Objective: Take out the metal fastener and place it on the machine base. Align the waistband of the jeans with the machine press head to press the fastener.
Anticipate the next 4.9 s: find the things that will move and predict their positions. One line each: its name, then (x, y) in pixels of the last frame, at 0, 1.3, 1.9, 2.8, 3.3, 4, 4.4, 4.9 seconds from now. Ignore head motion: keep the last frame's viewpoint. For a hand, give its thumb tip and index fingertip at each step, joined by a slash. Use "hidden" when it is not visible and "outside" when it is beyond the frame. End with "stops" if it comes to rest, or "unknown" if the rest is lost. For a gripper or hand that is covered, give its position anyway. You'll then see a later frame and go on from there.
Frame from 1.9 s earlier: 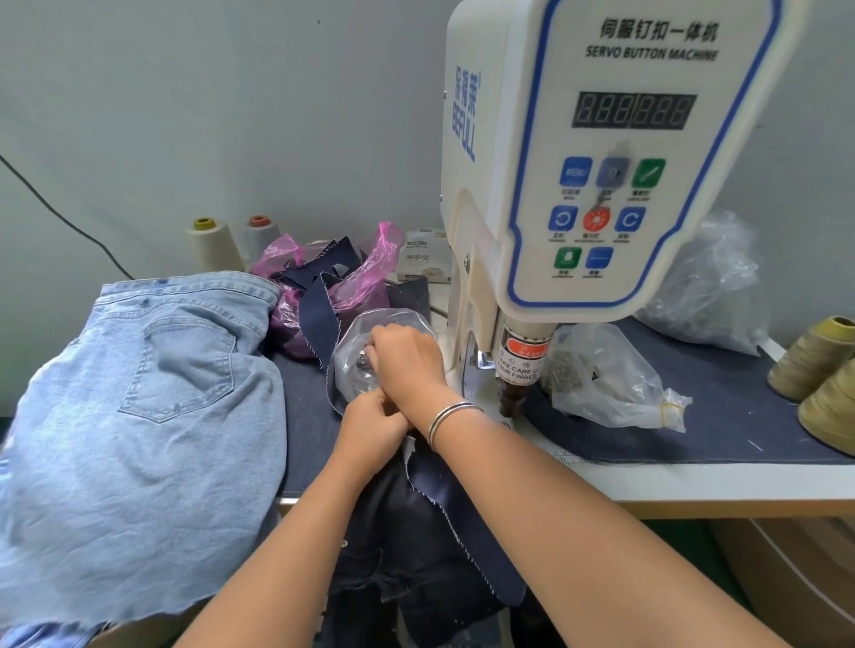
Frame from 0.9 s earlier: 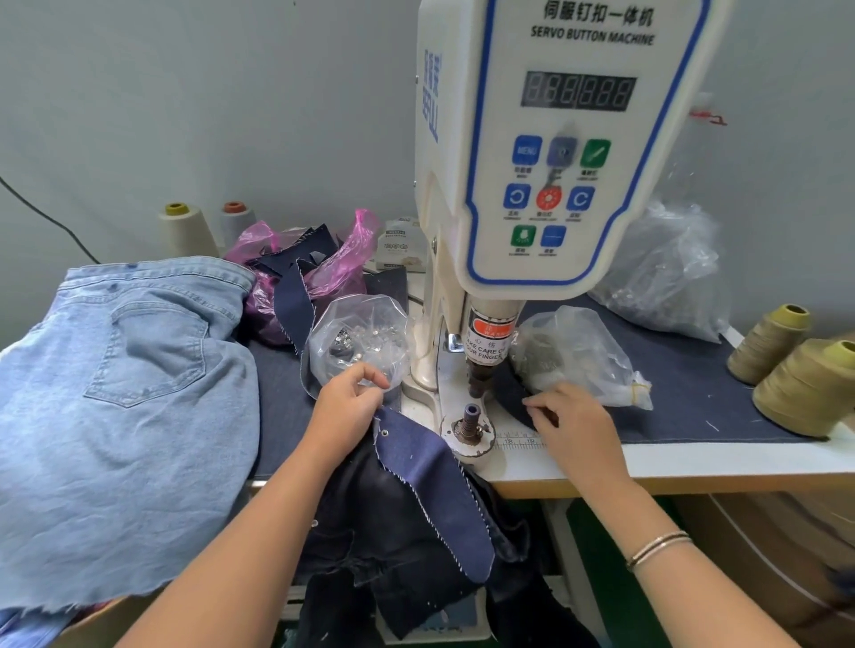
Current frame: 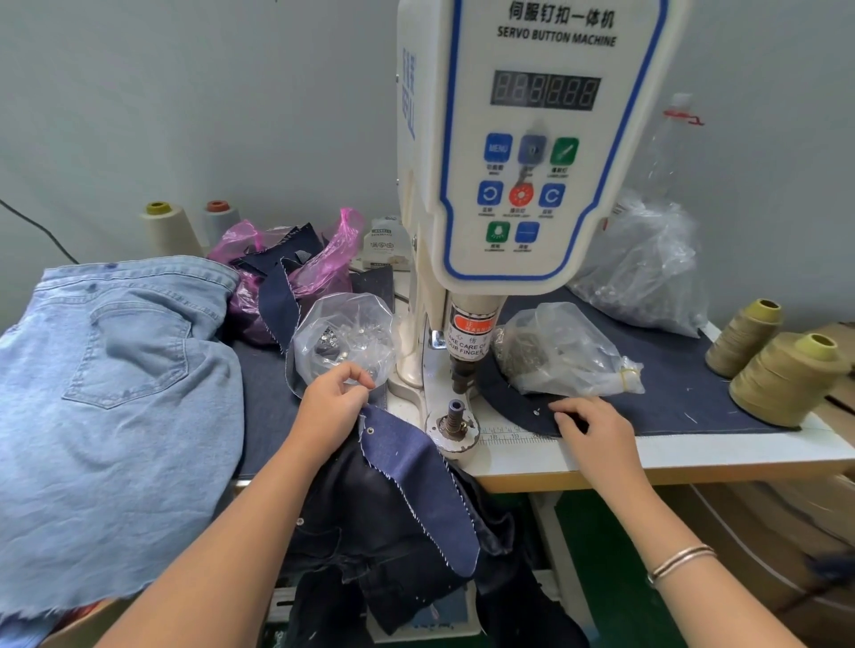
black jeans: (381, 528) (384, 535) (382, 530) (426, 530) (453, 523) (463, 523) (464, 538) (461, 513)
navy fabric strip with eyelets: (421, 481) (421, 479) (418, 477) (418, 434) (445, 431) (442, 436) (442, 452) (439, 416)
left hand: (355, 398)/(369, 392) (355, 399)/(369, 391) (352, 399)/(368, 389) (360, 413)/(314, 414) (427, 394)/(418, 416) (440, 428)/(425, 433) (430, 446)/(406, 452) (430, 397)/(391, 414)
right hand: (560, 412)/(549, 405) (459, 403)/(458, 403) (441, 614)/(481, 557) (511, 440)/(492, 443) (482, 414)/(457, 422) (501, 432)/(496, 433) (492, 456)/(464, 434) (484, 395)/(471, 402)

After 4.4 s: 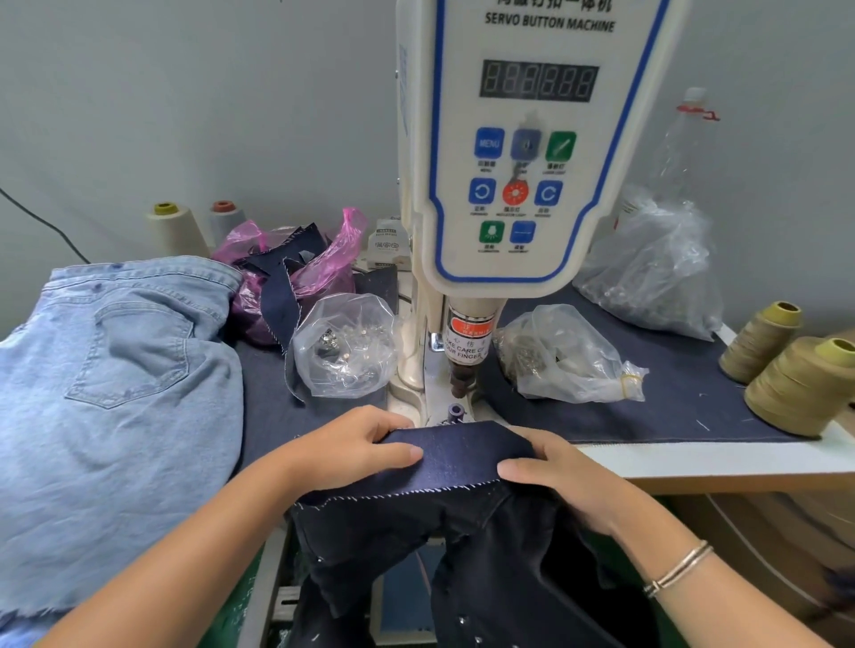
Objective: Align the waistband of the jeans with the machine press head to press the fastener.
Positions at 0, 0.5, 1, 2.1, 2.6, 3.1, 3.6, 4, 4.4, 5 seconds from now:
black jeans: (461, 548) (459, 521) (470, 527) (454, 526) (457, 527) (458, 525) (455, 522) (454, 526) (448, 540) (451, 541)
navy fabric strip with eyelets: (441, 458) (439, 421) (436, 423) (431, 419) (432, 419) (430, 420) (431, 418) (431, 420) (427, 438) (425, 439)
small metal eyelet fastener: (457, 410) hidden hidden hidden hidden hidden (457, 408) (455, 408) (445, 430) (440, 431)
left hand: (428, 452)/(405, 457) (429, 401)/(390, 418) (427, 400)/(406, 423) (425, 401)/(432, 421) (425, 405)/(429, 421) (423, 404)/(428, 420) (423, 404)/(423, 421) (423, 407)/(419, 425) (417, 422)/(410, 439) (417, 414)/(399, 434)
right hand: (492, 464)/(464, 440) (485, 399)/(471, 407) (488, 401)/(487, 404) (481, 404)/(469, 407) (481, 408)/(471, 407) (479, 405)/(472, 410) (484, 406)/(474, 404) (492, 412)/(496, 412) (481, 430)/(478, 431) (543, 349)/(539, 354)

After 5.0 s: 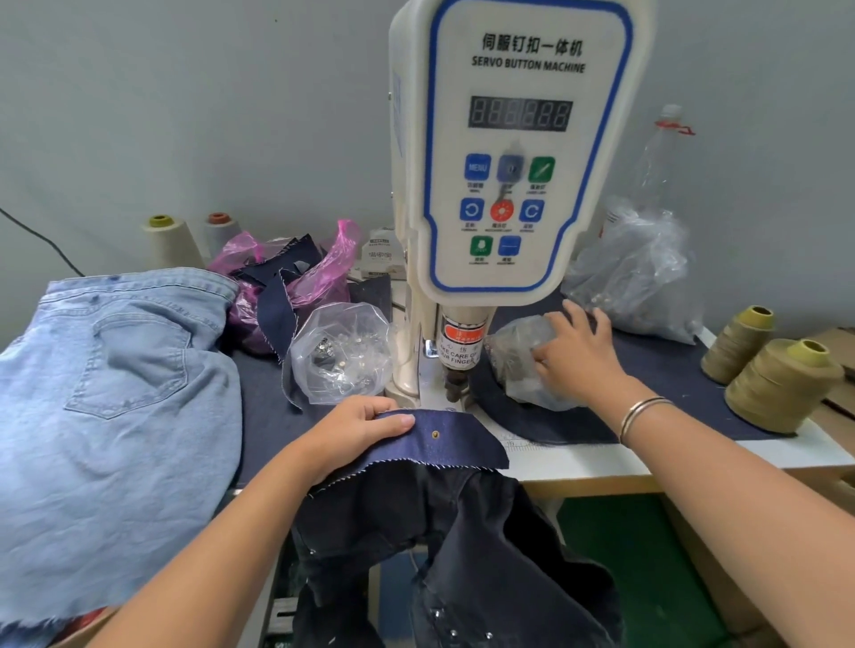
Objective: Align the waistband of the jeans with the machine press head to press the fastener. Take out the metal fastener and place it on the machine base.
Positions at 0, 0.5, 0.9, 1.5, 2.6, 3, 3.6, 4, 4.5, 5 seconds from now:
black jeans: (448, 541) (444, 541) (441, 542) (441, 542) (425, 548) (425, 548) (409, 534) (391, 532) (373, 523) (376, 521)
navy fabric strip with eyelets: (421, 442) (422, 443) (419, 444) (420, 443) (408, 447) (408, 447) (403, 446) (370, 458) (355, 467) (359, 466)
left hand: (413, 418)/(395, 438) (415, 423)/(397, 440) (416, 421)/(399, 440) (413, 421)/(398, 436) (402, 428)/(370, 432) (402, 426)/(369, 431) (407, 423)/(371, 433) (399, 411)/(402, 397) (373, 414)/(385, 412) (384, 408)/(402, 406)
right hand: (533, 354)/(530, 359) (539, 368)/(530, 360) (532, 359)/(534, 363) (475, 399)/(474, 408) (446, 405)/(441, 414) (448, 407)/(441, 413) (442, 434)/(422, 424) (343, 345)/(324, 342) (336, 355)/(329, 346) (342, 356)/(332, 339)

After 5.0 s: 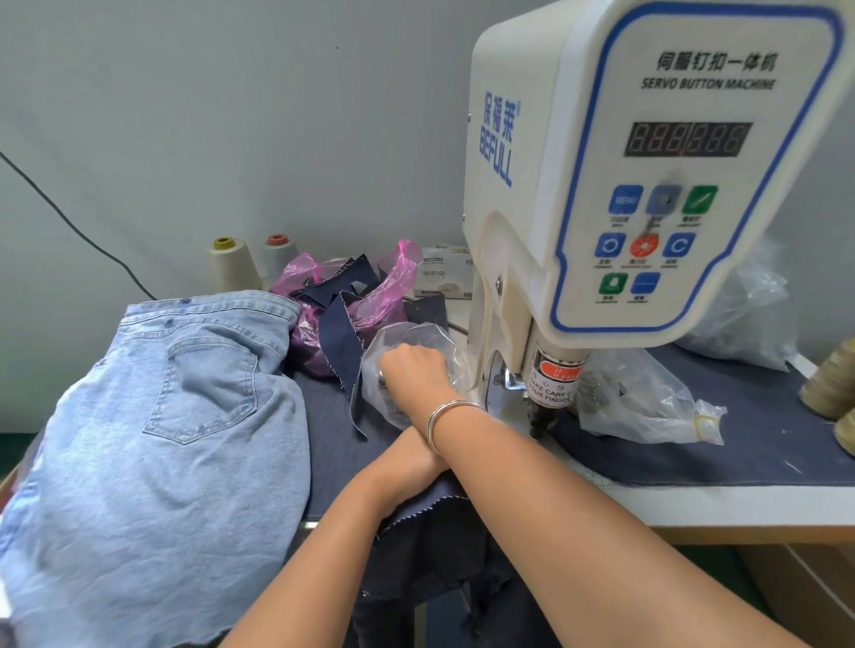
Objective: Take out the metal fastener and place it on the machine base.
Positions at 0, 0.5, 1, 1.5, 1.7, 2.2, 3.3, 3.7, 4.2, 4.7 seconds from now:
black jeans: (448, 561) (450, 565) (463, 576) (512, 586) (509, 592) (511, 590) (499, 595) (497, 611) (487, 603) (487, 577)
navy fabric strip with eyelets: (427, 500) (432, 500) (426, 501) (469, 485) (467, 486) (465, 487) (472, 492) (379, 487) (349, 533) (354, 518)
navy fabric strip with frayed edge: (339, 339) (339, 339) (339, 339) (339, 339) (339, 339) (339, 339) (339, 339) (339, 339) (339, 339) (344, 367)
small metal eyelet fastener: hidden hidden hidden hidden hidden hidden (505, 485) (427, 464) hidden hidden
small metal eyelet fastener: hidden hidden (407, 398) (535, 451) stops
left hand: (451, 438)/(470, 437) (463, 435)/(475, 438) (449, 443)/(467, 430) (480, 455)/(451, 471) (483, 456)/(453, 470) (478, 455)/(446, 471) (479, 464)/(444, 476) (400, 470)/(364, 464) (368, 379)/(386, 360) (342, 326)/(337, 343)
right hand: (404, 380)/(393, 363) (404, 382)/(397, 352) (397, 392)/(395, 391) (535, 446)/(538, 447) (531, 445)/(532, 448) (528, 447)/(533, 448) (577, 639)/(591, 565) (639, 578)/(618, 586) (536, 487)/(541, 521) (528, 473)/(532, 506)

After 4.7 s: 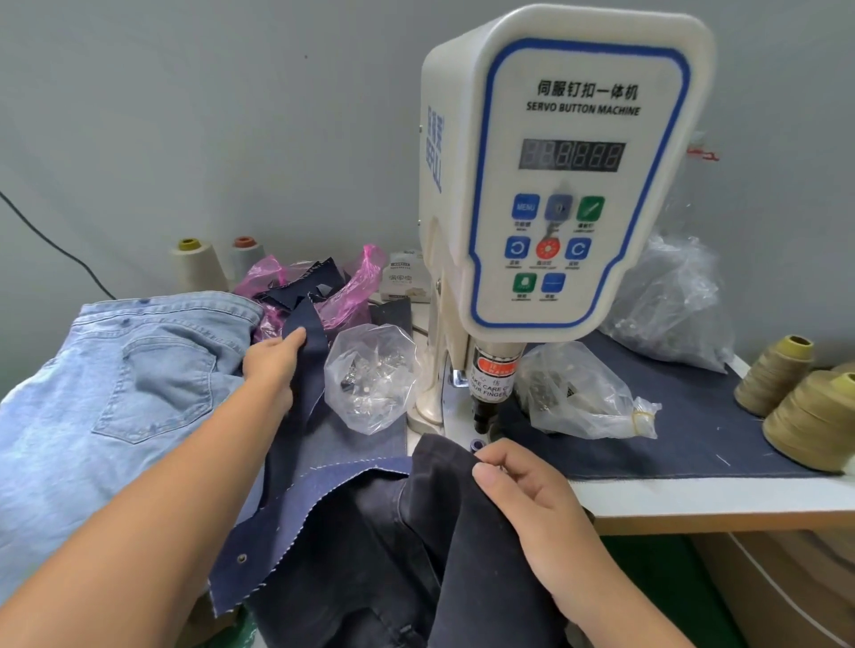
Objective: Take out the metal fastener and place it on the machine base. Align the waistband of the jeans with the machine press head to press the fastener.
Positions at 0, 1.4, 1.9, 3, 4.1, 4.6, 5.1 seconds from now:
black jeans: (421, 561) (429, 604) (432, 607) (447, 615) (502, 584) (507, 570) (507, 561)
navy fabric strip with eyelets: (294, 508) (273, 541) (273, 539) (286, 540) (358, 545) (371, 531) (375, 525)
navy fabric strip with frayed edge: (305, 367) (491, 511) (503, 516) (512, 512) (529, 470) (537, 456) (534, 449)
left hand: (304, 327)/(298, 344) (430, 491)/(413, 474) (429, 496)/(406, 472) (425, 483)/(405, 474) (447, 464)/(431, 475) (455, 448)/(457, 453) (448, 442)/(465, 436)
right hand: (466, 463)/(466, 493) (512, 484)/(474, 455) (551, 516)/(590, 536) (590, 501)/(571, 489) (605, 453)/(591, 441) (613, 445)/(615, 438) (605, 442)/(596, 438)

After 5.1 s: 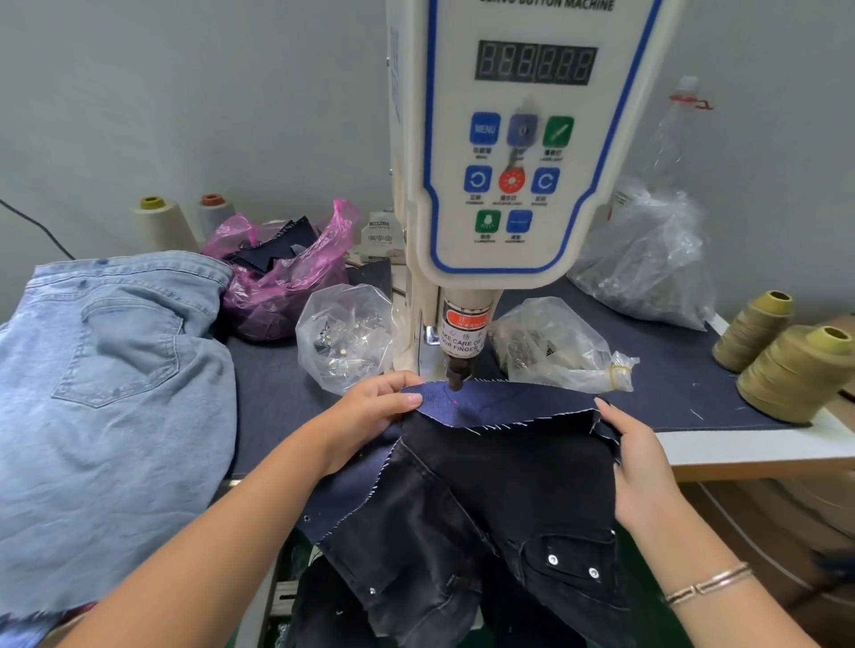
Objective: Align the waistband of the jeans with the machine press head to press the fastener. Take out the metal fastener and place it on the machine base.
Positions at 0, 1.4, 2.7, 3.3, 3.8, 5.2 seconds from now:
black jeans: (481, 514) (478, 520) (486, 517) (487, 520) (480, 523) (498, 583)
navy fabric strip with frayed edge: (505, 404) (511, 411) (525, 415) (525, 418) (522, 418) (457, 501)
small metal eyelet fastener: hidden hidden hidden hidden (452, 404) (379, 514)
left hand: (423, 401)/(440, 395) (416, 408)/(410, 386) (414, 409)/(407, 388) (419, 409)/(405, 389) (416, 411)/(403, 389) (457, 467)/(471, 473)
right hand: (582, 399)/(573, 395) (597, 414)/(582, 395) (615, 408)/(623, 402) (614, 406)/(622, 401) (606, 411)/(614, 401) (527, 457)/(529, 447)

